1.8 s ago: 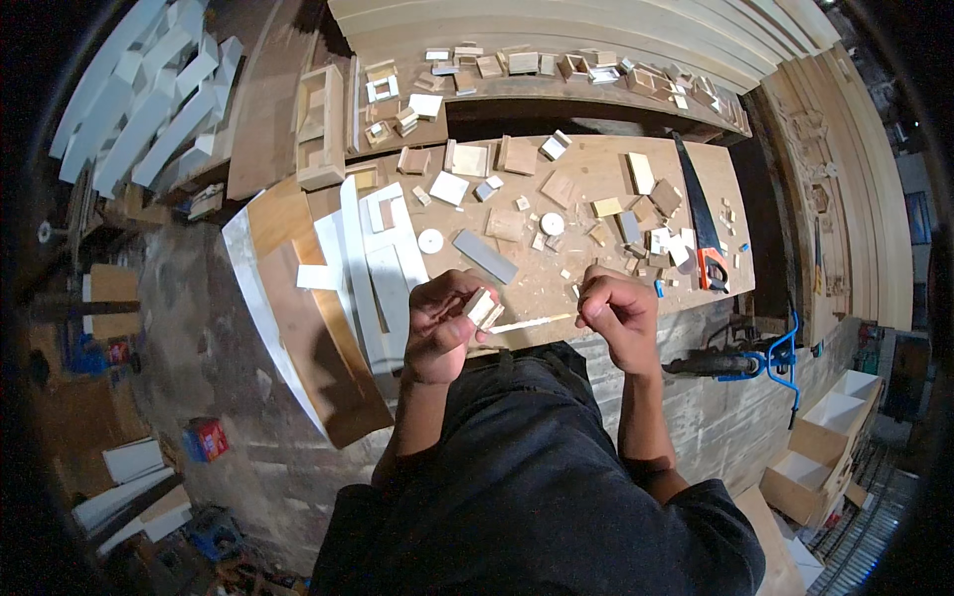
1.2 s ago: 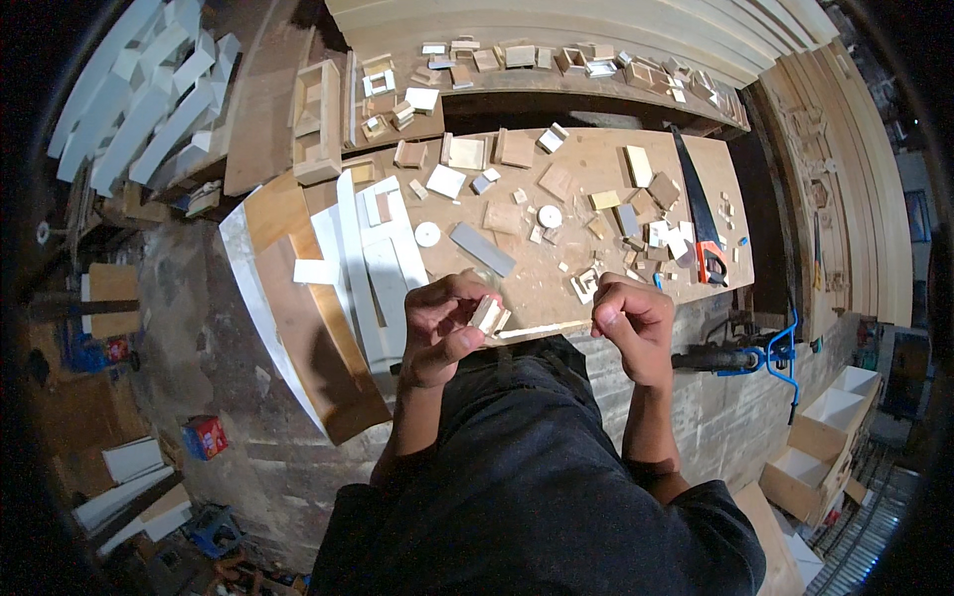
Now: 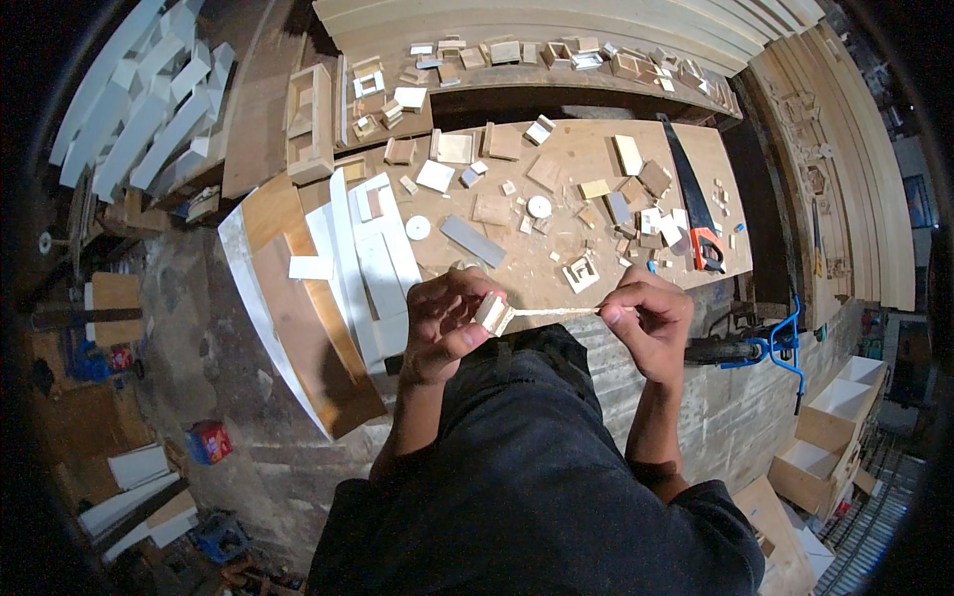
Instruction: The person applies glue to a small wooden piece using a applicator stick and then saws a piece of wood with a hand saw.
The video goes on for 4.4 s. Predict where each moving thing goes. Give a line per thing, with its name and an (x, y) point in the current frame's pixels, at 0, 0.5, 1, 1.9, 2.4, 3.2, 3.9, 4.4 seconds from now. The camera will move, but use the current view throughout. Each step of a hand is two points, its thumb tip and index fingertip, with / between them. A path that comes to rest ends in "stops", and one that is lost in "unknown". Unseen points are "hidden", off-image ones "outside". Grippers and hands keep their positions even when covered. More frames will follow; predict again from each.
small wooden miniature furniture piece: (495, 314) (513, 321) (518, 329) (520, 346) (526, 360) (520, 351) (517, 340) (501, 337)
thin glue applicator stick: (559, 311) (575, 313) (575, 316) (578, 361) (584, 349) (582, 342) (581, 330) (564, 330)
left hand: (476, 336)/(489, 293) (489, 341)/(508, 302) (492, 352)/(512, 308) (505, 367)/(519, 323) (511, 381)/(529, 336) (504, 374)/(524, 328) (497, 362)/(513, 319) (480, 355)/(501, 321)
right hand: (605, 313)/(604, 311) (618, 310)/(618, 314) (620, 312)/(621, 318) (624, 347)/(622, 353) (625, 334)/(624, 348) (627, 324)/(627, 339) (621, 313)/(622, 328) (603, 321)/(605, 326)

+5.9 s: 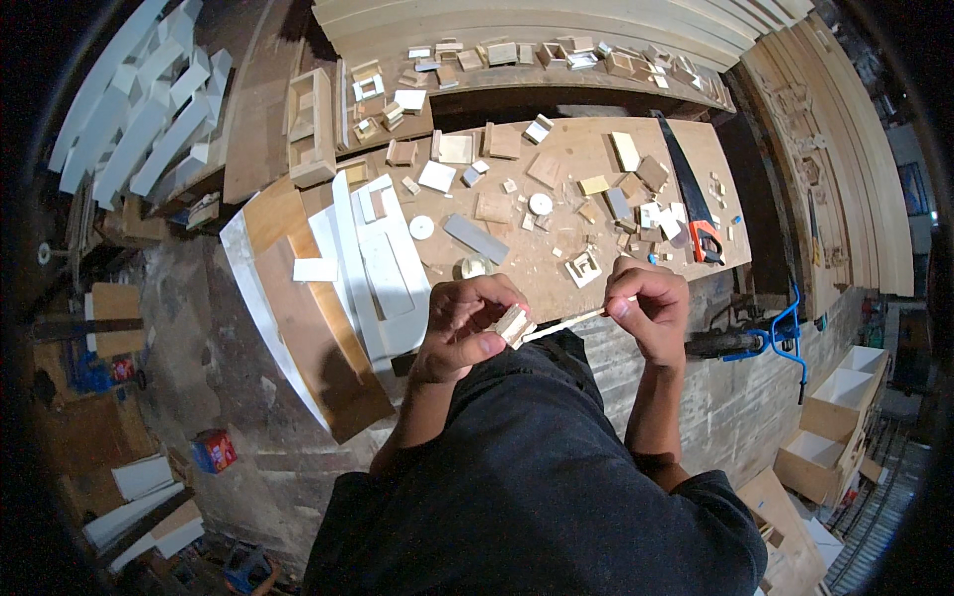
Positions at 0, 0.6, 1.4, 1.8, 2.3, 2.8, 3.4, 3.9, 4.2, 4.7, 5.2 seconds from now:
small wooden miniature furniture piece: (516, 326) (501, 320) (394, 318) (393, 309) (409, 293) (496, 252) (534, 263) (535, 270) (537, 272) (544, 282) (551, 289)
thin glue applicator stick: (568, 322) (558, 308) (490, 266) (487, 267) (501, 247) (576, 253) (599, 276) (599, 280) (602, 289) (604, 300) (609, 305)
left hand: (496, 341)/(513, 309) (483, 337)/(501, 304) (386, 332)/(391, 300) (385, 324)/(391, 293) (402, 308)/(406, 276) (489, 274)/(483, 234) (525, 283)/(518, 236) (525, 291)/(516, 241) (529, 295)/(521, 245) (534, 302)/(529, 251) (540, 308)/(535, 260)
right hand: (607, 300)/(612, 309) (593, 287)/(596, 296) (497, 267)/(505, 264) (493, 271)/(501, 270) (528, 243)/(530, 241) (623, 237)/(622, 247) (646, 259)/(650, 269) (645, 260)/(650, 276) (648, 278)/(657, 291) (652, 299)/(660, 312) (658, 294)/(654, 319)

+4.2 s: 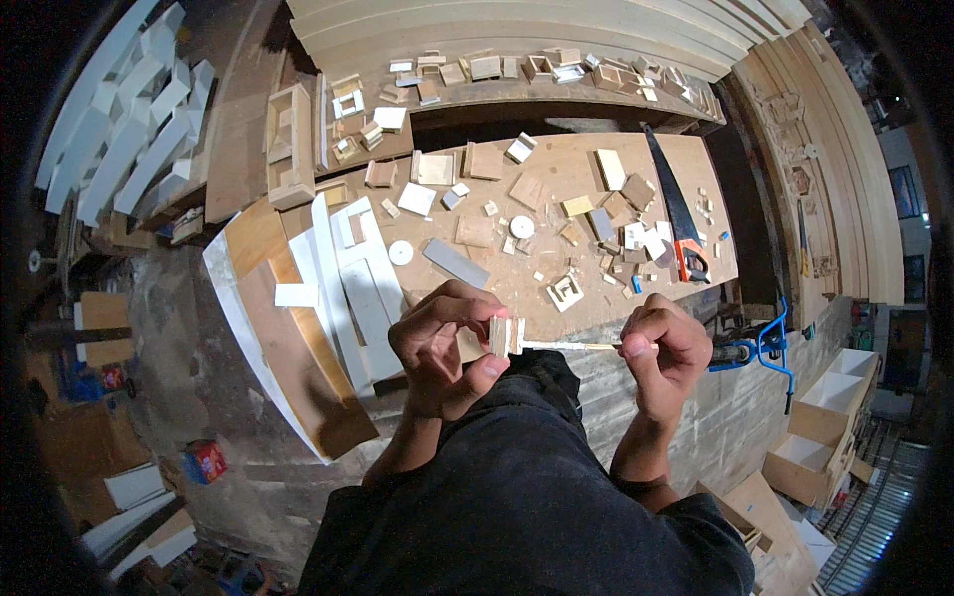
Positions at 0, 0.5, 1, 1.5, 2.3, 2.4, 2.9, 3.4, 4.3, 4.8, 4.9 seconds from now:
small wooden miniature furniture piece: (505, 335) (513, 343) (520, 351) (520, 360) (521, 379) (521, 380) (533, 386) (558, 382) (550, 369) (541, 382) (541, 382)
thin glue applicator stick: (574, 346) (576, 355) (581, 361) (580, 360) (573, 378) (573, 380) (583, 388) (604, 373) (597, 380) (595, 367) (590, 386)
left hand: (497, 357)/(489, 308) (503, 363)/(497, 313) (509, 370)/(504, 322) (510, 377)/(504, 329) (514, 402)/(507, 348) (514, 403)/(505, 352) (525, 402)/(503, 348) (555, 401)/(546, 349) (541, 385)/(540, 343) (542, 401)/(529, 356) (541, 402)/(528, 357)
right hand: (621, 338)/(631, 346) (624, 357)/(633, 366) (631, 352)/(627, 373) (624, 354)/(621, 371) (612, 373)/(610, 387) (613, 377)/(612, 389) (624, 379)/(620, 392) (647, 361)/(640, 379) (643, 363)/(638, 381) (639, 360)/(634, 380) (634, 372)/(629, 388)

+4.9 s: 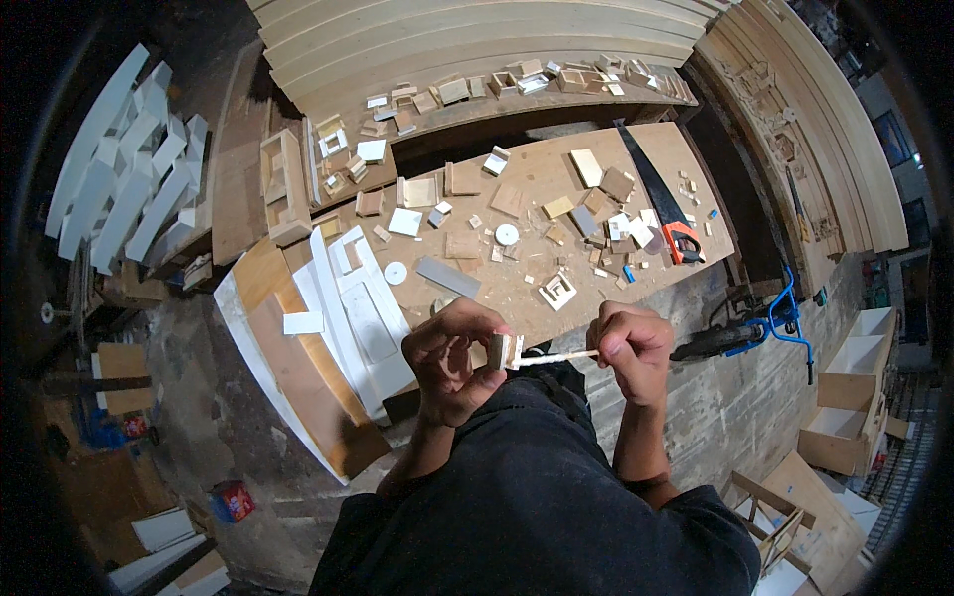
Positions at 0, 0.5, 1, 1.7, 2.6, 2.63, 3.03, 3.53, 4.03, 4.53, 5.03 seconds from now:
small wooden miniature furniture piece: (505, 352) (508, 349) (507, 340) (510, 341) (512, 353) (512, 352) (505, 350) (453, 340) (365, 347) (353, 352) (355, 347)
thin glue applicator stick: (562, 356) (565, 338) (563, 349) (565, 353) (561, 368) (563, 367) (551, 362) (537, 333) (466, 299) stops
left hand: (506, 369)/(493, 331) (505, 367)/(495, 327) (503, 357)/(495, 316) (511, 357)/(500, 315) (511, 374)/(481, 319) (511, 375)/(483, 320) (499, 371)/(491, 323) (445, 358)/(435, 318) (366, 362)/(358, 336) (354, 365)/(345, 340) (355, 358)/(349, 335)
right hand: (602, 335)/(605, 355) (606, 322)/(607, 347) (600, 329)/(605, 350) (605, 334)/(608, 353) (603, 350)/(606, 367) (604, 347)/(607, 365) (592, 349)/(599, 362) (566, 314)/(569, 332) (480, 299)/(488, 298) (473, 311)/(482, 309) (475, 307)/(481, 304)

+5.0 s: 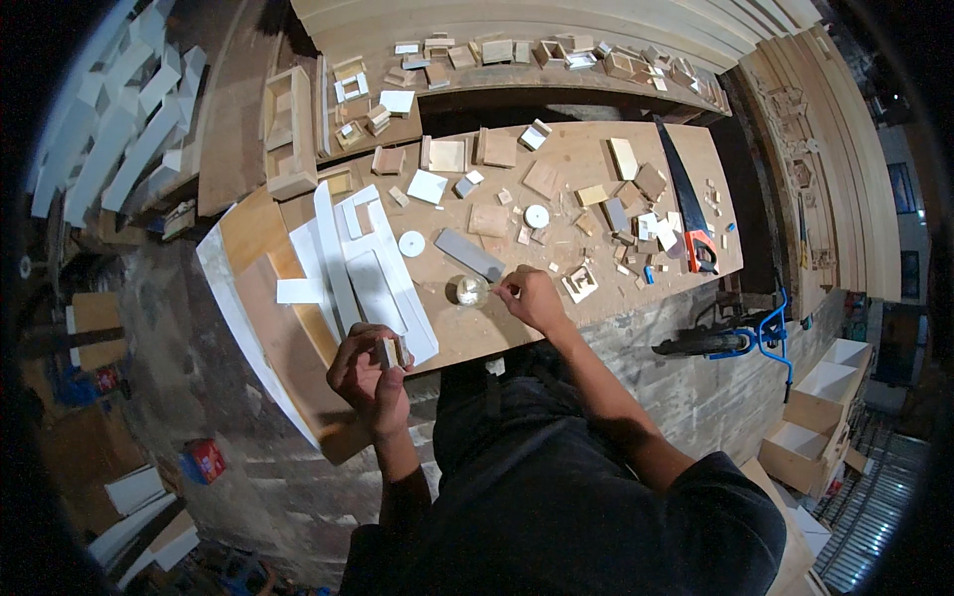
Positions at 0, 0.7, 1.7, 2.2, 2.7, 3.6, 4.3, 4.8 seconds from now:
small wooden miniature furniture piece: (392, 353) (400, 338) (380, 331) (414, 315) (489, 339) (535, 352) (529, 360) (534, 362)
thin glue applicator stick: (489, 289) (489, 290) (484, 293) (509, 290) (558, 339) (596, 341) (582, 339) (585, 348)
left hand: (395, 370)/(382, 336) (400, 357)/(389, 321) (381, 345)/(376, 317) (407, 334)/(396, 299) (483, 363)/(471, 314) (530, 377)/(520, 316) (523, 383)/(513, 320) (528, 385)/(516, 326)
right hand: (499, 293)/(505, 290) (498, 292)/(507, 291) (491, 296)/(500, 293) (543, 283)/(547, 288) (605, 322)/(608, 328) (645, 324)/(643, 336) (627, 318)/(625, 332) (630, 327)/(627, 340)

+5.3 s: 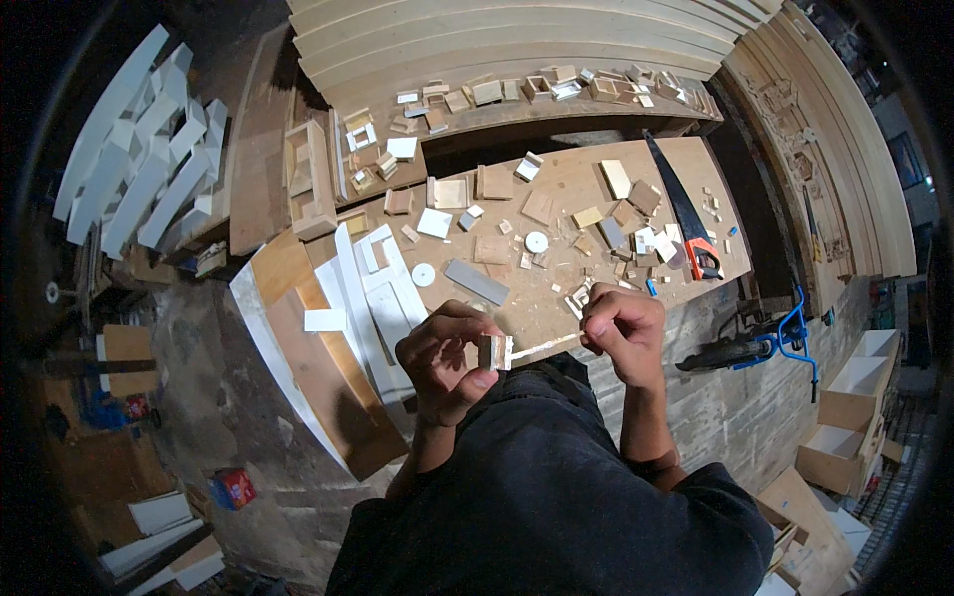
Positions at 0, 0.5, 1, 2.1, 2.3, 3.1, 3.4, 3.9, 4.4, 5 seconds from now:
small wooden miniature furniture piece: (495, 352) (504, 358) (515, 365) (463, 342) (440, 343) (463, 360) (521, 349) (625, 329) (616, 319) (596, 312)
thin glue applicator stick: (549, 344) (555, 351) (567, 361) (542, 323) (513, 310) (485, 316) stops
left hand: (489, 371)/(481, 324) (500, 379)/(490, 332) (514, 383)/(500, 339) (465, 361)/(448, 329) (444, 359)/(420, 330) (467, 375)/(449, 351) (521, 364)/(509, 343) (622, 340)/(621, 320) (618, 326)/(610, 314) (590, 321)/(589, 314)
right hand: (585, 323)/(589, 333) (596, 322)/(597, 338) (603, 337)/(602, 353) (574, 314)/(575, 331) (533, 304)/(545, 314) (490, 317)/(504, 306) (521, 304)/(533, 293) (635, 303)/(620, 299) (641, 300)/(634, 298) (609, 311)/(606, 306)

